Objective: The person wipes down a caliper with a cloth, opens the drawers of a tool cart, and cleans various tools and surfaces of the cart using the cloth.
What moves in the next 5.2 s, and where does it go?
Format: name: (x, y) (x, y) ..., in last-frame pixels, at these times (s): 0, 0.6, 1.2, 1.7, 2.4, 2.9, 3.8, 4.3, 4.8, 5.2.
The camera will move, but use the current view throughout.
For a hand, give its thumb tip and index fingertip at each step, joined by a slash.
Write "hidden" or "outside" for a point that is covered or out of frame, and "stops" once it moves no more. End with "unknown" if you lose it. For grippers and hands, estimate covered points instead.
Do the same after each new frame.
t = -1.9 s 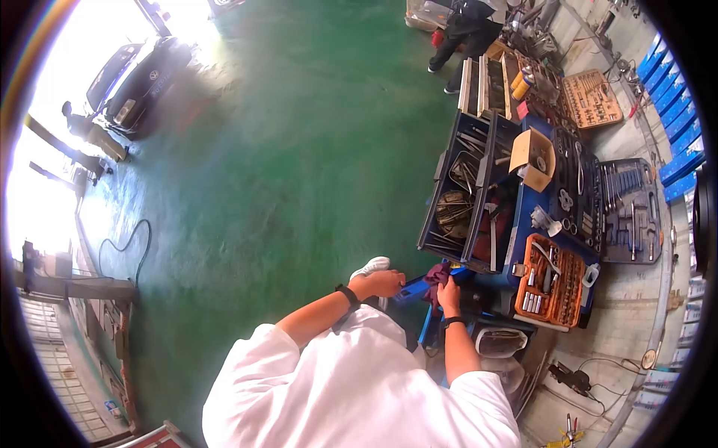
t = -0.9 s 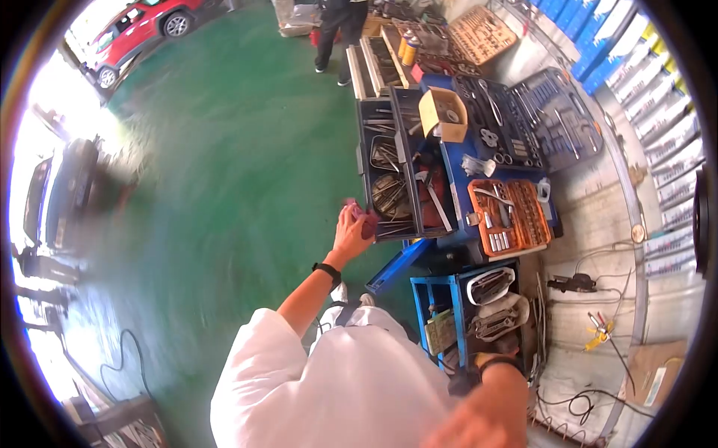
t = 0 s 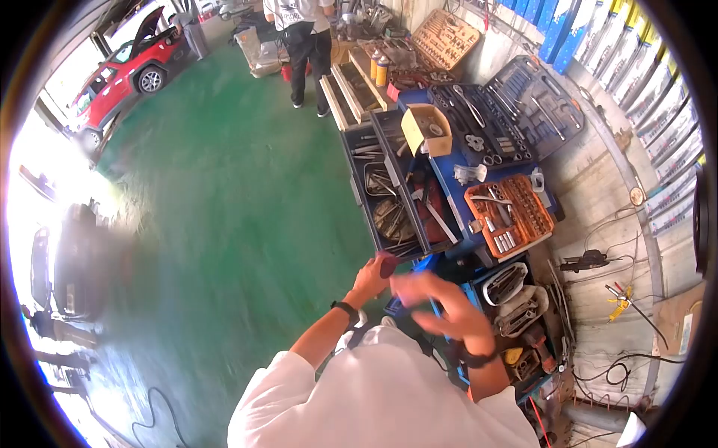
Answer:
maroon cloth: (386, 264) (387, 254) (401, 257) (406, 253) (396, 267) (391, 232) (366, 186) (351, 159) (362, 165) (361, 150)
blue drawer with trays of wrenches: (379, 193) (379, 193) (379, 193) (379, 193) (379, 193) (379, 193) (379, 193) (379, 193) (389, 205) (385, 202)
left hand: (393, 276)/(384, 259) (387, 275)/(382, 255) (384, 270)/(386, 251) (390, 269)/(390, 250) (405, 241)/(414, 228) (261, 97)/(230, 86) (246, 93)/(251, 67) (346, 172)/(352, 159) (357, 183)/(375, 170) (357, 158)/(364, 143)
right hand: (414, 323)/(401, 291) (389, 270)/(387, 253) (407, 272)/(411, 248) (406, 273)/(415, 253) (403, 273)/(404, 255) (387, 248)/(390, 230) (372, 245)/(386, 234) (352, 172)/(370, 161) (376, 232)/(386, 224) (380, 232)/(387, 226)

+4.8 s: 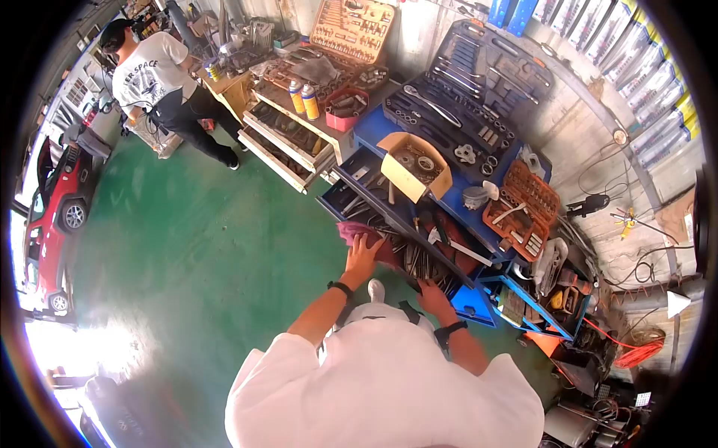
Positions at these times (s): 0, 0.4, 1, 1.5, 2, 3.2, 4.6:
maroon cloth: (365, 239) (350, 218) (361, 225) (366, 238) (362, 229) (366, 223) (346, 218)
left hand: (372, 260)/(383, 238) (351, 229)/(349, 209) (355, 236)/(354, 218) (374, 253)/(366, 234) (372, 240)/(364, 222) (363, 237)/(362, 217) (355, 231)/(346, 217)

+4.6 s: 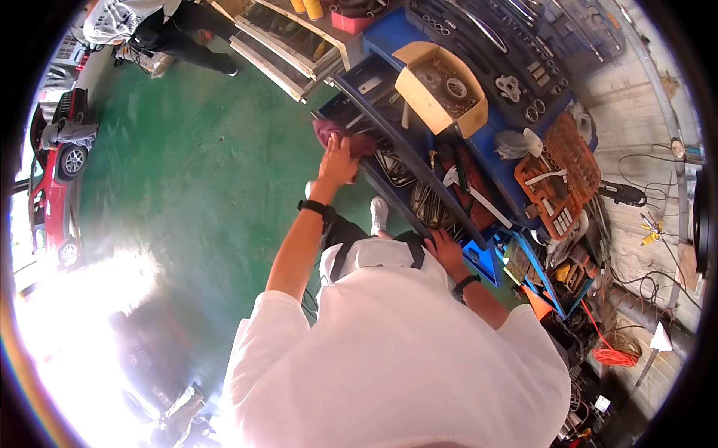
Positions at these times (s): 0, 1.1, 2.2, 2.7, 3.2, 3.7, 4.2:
maroon cloth: (346, 140) (339, 135) (413, 157) (352, 98) (411, 141) (416, 142) (440, 176)
blue drawer with ruler and hand tools: (421, 151) (421, 151) (433, 144) (432, 150) (430, 145) stops
left hand: (356, 157)/(346, 139) (337, 126)/(347, 132) (331, 90)/(344, 78) (330, 94)/(342, 80) (334, 89)/(343, 81) stops
right hand: (425, 241)/(431, 230) (338, 164)/(348, 125) (403, 173)/(418, 152) (348, 120)/(350, 98) (401, 155)/(415, 137) (409, 157)/(426, 138) (426, 195)/(450, 175)

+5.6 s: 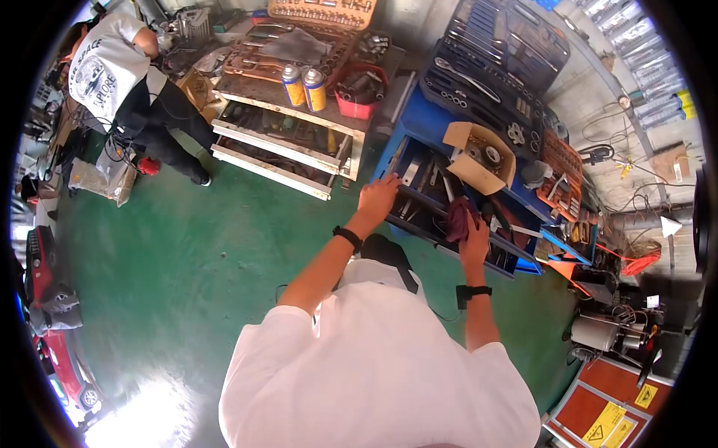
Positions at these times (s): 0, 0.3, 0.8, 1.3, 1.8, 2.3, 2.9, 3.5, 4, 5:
maroon cloth: (460, 218) (455, 217) (483, 229) (409, 194) (495, 237) (499, 240) (421, 203) (409, 136) (452, 135) (445, 138)
left hand: (395, 191)/(398, 182) (395, 191)/(400, 182) (395, 190)/(400, 183) (395, 192)/(400, 183) (401, 194)/(402, 183) (405, 202)/(402, 180) (416, 213)/(421, 183) (404, 138)/(407, 115) (444, 135)/(457, 116) (441, 135)/(449, 119)
right hand: (464, 237)/(468, 212) (454, 232)/(468, 207) (483, 249)/(493, 225) (417, 215)/(421, 187) (498, 256)/(502, 234) (495, 254)/(511, 236) (417, 208)/(414, 199) (484, 178)/(492, 168) (492, 190)/(496, 186) (500, 180)/(504, 174)

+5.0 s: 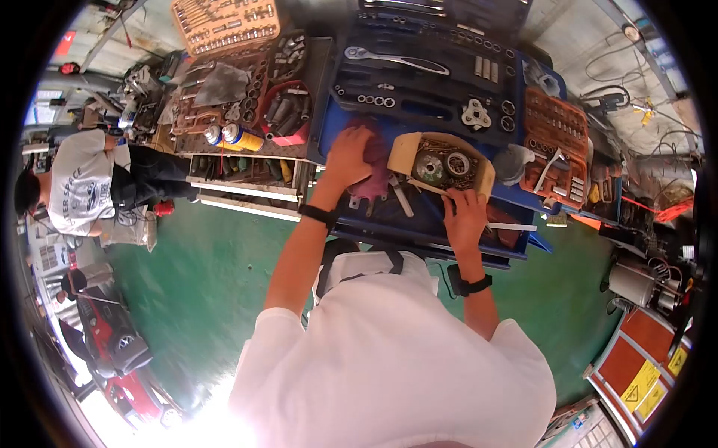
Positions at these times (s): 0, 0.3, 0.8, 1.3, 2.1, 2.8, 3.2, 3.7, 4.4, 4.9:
maroon cloth: (370, 160) (376, 157) (356, 168) (352, 171) (346, 173) (331, 224) (318, 223) (387, 239) (355, 234) (363, 236)
cardboard box of parts: (441, 167) (442, 165) (441, 161) (438, 151) stops
left hand: (364, 158)/(370, 134) (368, 153)/(373, 130) (353, 186)/(354, 156) (348, 188)/(350, 161) (340, 184)/(328, 171) (325, 227)/(328, 214) (322, 241)/(327, 213) (332, 222)/(331, 210) stops
right hand: (447, 199)/(449, 193) (444, 197)/(446, 191) (441, 196)/(442, 190) (439, 187)/(442, 178) (435, 187)/(440, 177) (344, 237)/(339, 213) (324, 230)/(317, 212) (395, 232)/(397, 221) (368, 235)/(362, 222) (364, 233)/(367, 222)

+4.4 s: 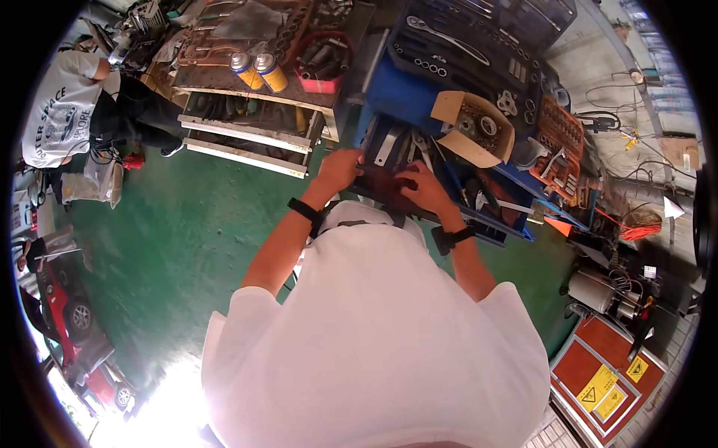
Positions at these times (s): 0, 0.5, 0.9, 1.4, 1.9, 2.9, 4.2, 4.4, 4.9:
maroon cloth: (389, 186) (397, 189) (401, 193) (427, 227) (403, 214) (477, 241) (362, 195) (370, 199) (386, 208)
blue drawer with ruler and hand tools: (443, 174) (443, 176) (444, 178) (438, 174) (444, 176) (452, 184) (463, 196) stops
blue drawer with trays of wrenches: (466, 224) (466, 224) (466, 224) (466, 224) (466, 224) (466, 224) (457, 237) stops
left hand: (359, 172)/(357, 163) (361, 173)/(358, 164) (363, 173)/(362, 163) (360, 173)/(358, 164) (361, 172)/(357, 162) (357, 169)/(354, 159) (366, 204)/(354, 193) (372, 207)/(365, 196) (387, 219)/(384, 203)
right hand: (403, 189)/(398, 175) (399, 187)/(403, 176) (407, 196)/(410, 188) (432, 215)/(444, 199) (406, 211)/(413, 192) (486, 240)/(495, 226) (474, 248)/(479, 235) (475, 249)/(479, 237) (480, 239)/(480, 236)

